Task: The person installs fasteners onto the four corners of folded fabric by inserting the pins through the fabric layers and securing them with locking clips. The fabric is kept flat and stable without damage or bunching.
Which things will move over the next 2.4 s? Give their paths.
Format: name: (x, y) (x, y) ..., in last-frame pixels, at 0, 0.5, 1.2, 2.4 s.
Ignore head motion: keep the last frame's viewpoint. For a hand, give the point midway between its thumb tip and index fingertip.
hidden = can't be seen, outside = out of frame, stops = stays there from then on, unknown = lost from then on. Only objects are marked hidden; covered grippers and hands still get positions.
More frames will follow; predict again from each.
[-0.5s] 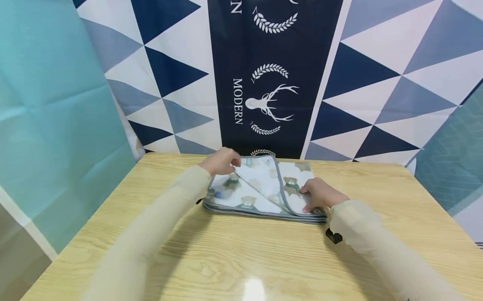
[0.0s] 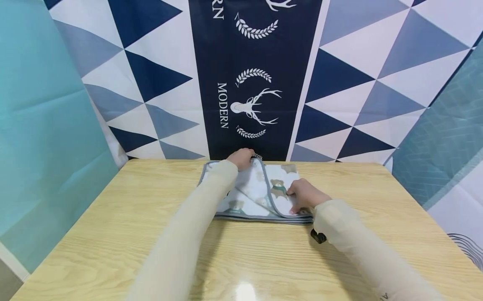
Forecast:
left hand: (261, 157) (268, 163) (265, 168) unknown

